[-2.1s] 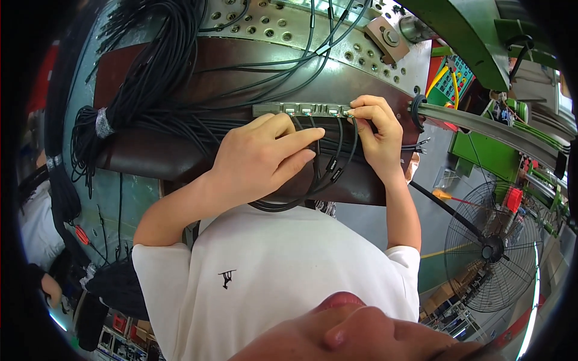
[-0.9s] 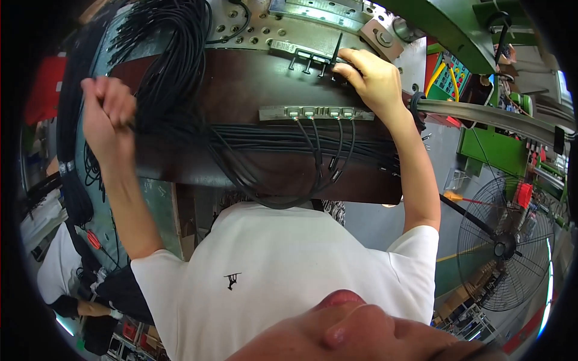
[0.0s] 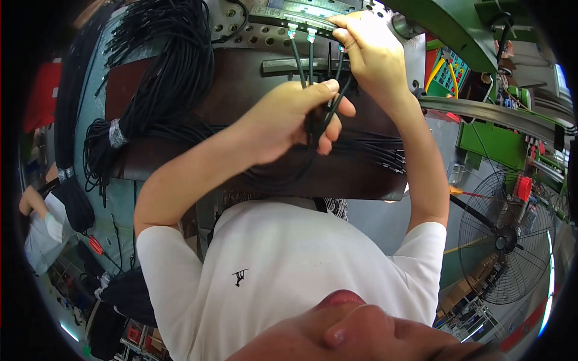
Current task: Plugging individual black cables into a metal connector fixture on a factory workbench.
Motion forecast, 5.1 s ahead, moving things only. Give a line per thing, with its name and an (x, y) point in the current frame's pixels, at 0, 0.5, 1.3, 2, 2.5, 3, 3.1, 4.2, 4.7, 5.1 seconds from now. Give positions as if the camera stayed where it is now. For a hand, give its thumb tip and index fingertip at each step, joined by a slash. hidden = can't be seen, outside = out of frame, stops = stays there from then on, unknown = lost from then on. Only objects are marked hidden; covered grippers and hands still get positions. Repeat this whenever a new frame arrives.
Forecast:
bunch of four black cables: (316, 122) (308, 59) (309, 83) (303, 86) stops
left hand: (337, 88)/(352, 116) outside/(318, 2) (292, 10)/(288, 2) (280, 10)/(280, 0) (279, 7)/outside (284, 7)/outside (280, 12)/(279, 1) (216, 169)/(214, 163) (233, 203)/(235, 187) (316, 166)/(322, 122)
right hand: (340, 33)/(333, 22) (359, 12)/(355, 5) (343, 18)/(351, 11) (357, 21)/(362, 17) (354, 19)/(361, 15) (359, 21)/(365, 17) (358, 21)/(364, 13) (370, 185)/(374, 180) (426, 174)/(427, 168) (353, 93)/(362, 79)

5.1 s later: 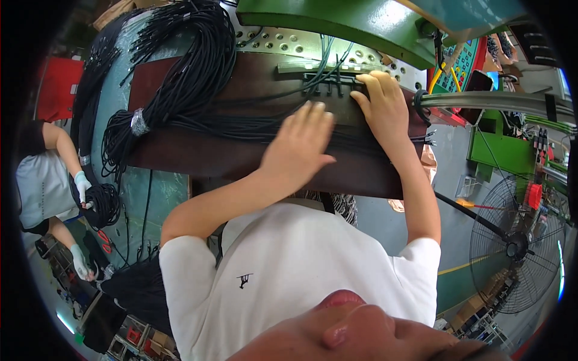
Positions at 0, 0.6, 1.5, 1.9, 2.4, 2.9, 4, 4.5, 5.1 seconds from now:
slotted metal fixture bar: (331, 69) (329, 67) (329, 67) (329, 67) (338, 98) (337, 111) (332, 116) stops
bunch of four black cables: hidden (329, 130) (358, 153) (316, 138) (311, 139) (321, 145) (321, 146) (306, 153) (318, 160)
black comb-shaped plastic runner: (334, 84) (444, 168) hidden hidden hidden hidden hidden hidden hidden
left hand: (326, 163)/(331, 119) (271, 132)/(262, 127) (356, 165)/(363, 169) (314, 149)/(322, 151) (311, 143)/(328, 144) (323, 150)/(332, 156) (321, 149)/(333, 158) (300, 139)/(314, 154) (299, 144)/(314, 128)
right hand: (360, 94)/(368, 81) (432, 182)/(439, 177) (389, 114)/(354, 102) (330, 108)/(303, 102) (350, 103)/(355, 91) (341, 122)/(337, 116) (340, 119)/(336, 104) (331, 129)/(321, 120) (346, 121)/(347, 113)

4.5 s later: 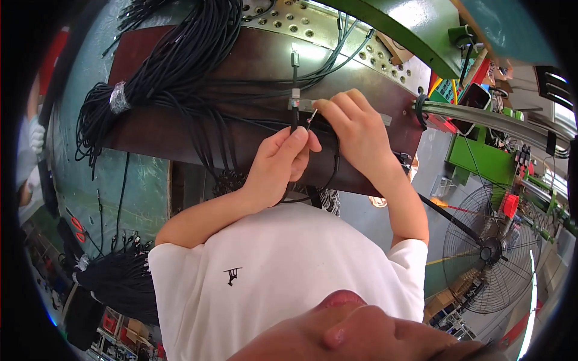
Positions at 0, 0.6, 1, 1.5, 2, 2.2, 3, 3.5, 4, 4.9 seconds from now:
slotted metal fixture bar: hidden hidden hidden hidden hidden hidden hidden (373, 12) (330, 54) (339, 68)
bunch of four black cables: (312, 78) (312, 78) (312, 78) (312, 78) (312, 78) (312, 78) (337, 57) (329, 68) hidden hidden
bunch of four black cables: (303, 144) (314, 154) (324, 158) (328, 168) (335, 168) (334, 174) (335, 172) (335, 172) (335, 172) (328, 56)
black comb-shaped plastic runner: hidden hidden hidden hidden hidden hidden hidden (368, 12) (334, 62) (339, 66)
left hand: (302, 130)/(315, 148) (304, 136)/(318, 120) (314, 130)/(330, 150) (315, 166)/(325, 173) (347, 157)/(346, 175) (369, 148)/(359, 169) (363, 13)/(373, 30) (353, 38)/(361, 61) (97, 26)/(108, 38) outside/(367, 10)
right hand: (333, 123)/(326, 112) (349, 117)/(353, 109) (337, 115)/(341, 111) (365, 119)/(368, 115) (375, 129)/(377, 116) (382, 144)/(385, 131) (400, 40)/(398, 30) (395, 21)/(409, 28) (368, 81)/(384, 74) (373, 14)/(371, 1)

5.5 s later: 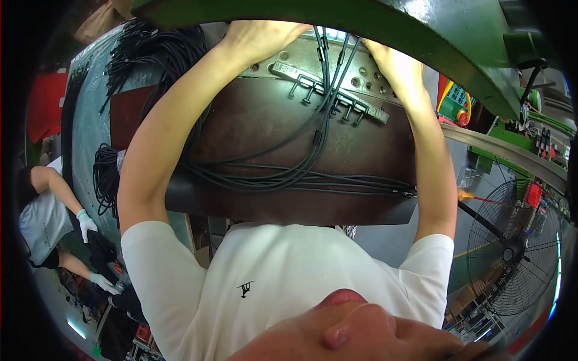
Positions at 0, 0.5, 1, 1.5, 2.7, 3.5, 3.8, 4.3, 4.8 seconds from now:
slotted metal fixture bar: (332, 91) (332, 91) (332, 91) (332, 91) (332, 91) (332, 91) (332, 91) (340, 127) (351, 138)
bunch of four black cables: (325, 113) (279, 128) stops
bunch of four black cables: (361, 184) (361, 184) (361, 184) (361, 184) (361, 184) (394, 194) (389, 193) (311, 174) (314, 191)
black comb-shaped plastic runner: (329, 97) (329, 97) (329, 97) (329, 97) (350, 78) hidden hidden hidden hidden
left hand: (297, 28)/(294, 19) (262, 74)/(257, 33) (222, 193)/(218, 184) (220, 191)/(219, 183) (297, 99)/(300, 68) (392, 201)/(378, 203) (386, 203)/(378, 206) (314, 172)/(330, 179) (302, 181)/(322, 189)
right hand: (365, 34)/(371, 29) (409, 126)/(417, 113) (374, 205)/(382, 195) (371, 198)/(375, 194) (375, 93)/(375, 94) (387, 210)/(390, 201) (419, 188)/(405, 172) (353, 143)/(361, 125) (334, 148)/(327, 146)

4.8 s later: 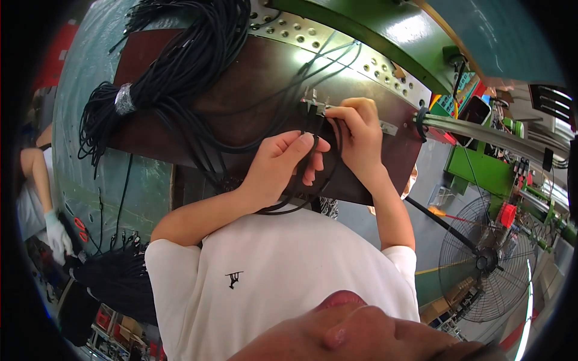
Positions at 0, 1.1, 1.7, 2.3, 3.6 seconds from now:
bunch of four black cables: (294, 90) (294, 90) (294, 90) (294, 90) (342, 57)
bunch of four black cables: (316, 153) (329, 161) (329, 168) (338, 169) (340, 170)
left hand: (310, 136)/(326, 149) (323, 135)/(338, 137) (342, 135)/(351, 161) (343, 125)/(349, 144) (362, 24)/(373, 43)
right hand: (338, 118)/(335, 112) (354, 119)/(357, 113) (362, 127)/(364, 117) (373, 132)/(376, 126) (394, 52)/(397, 49)

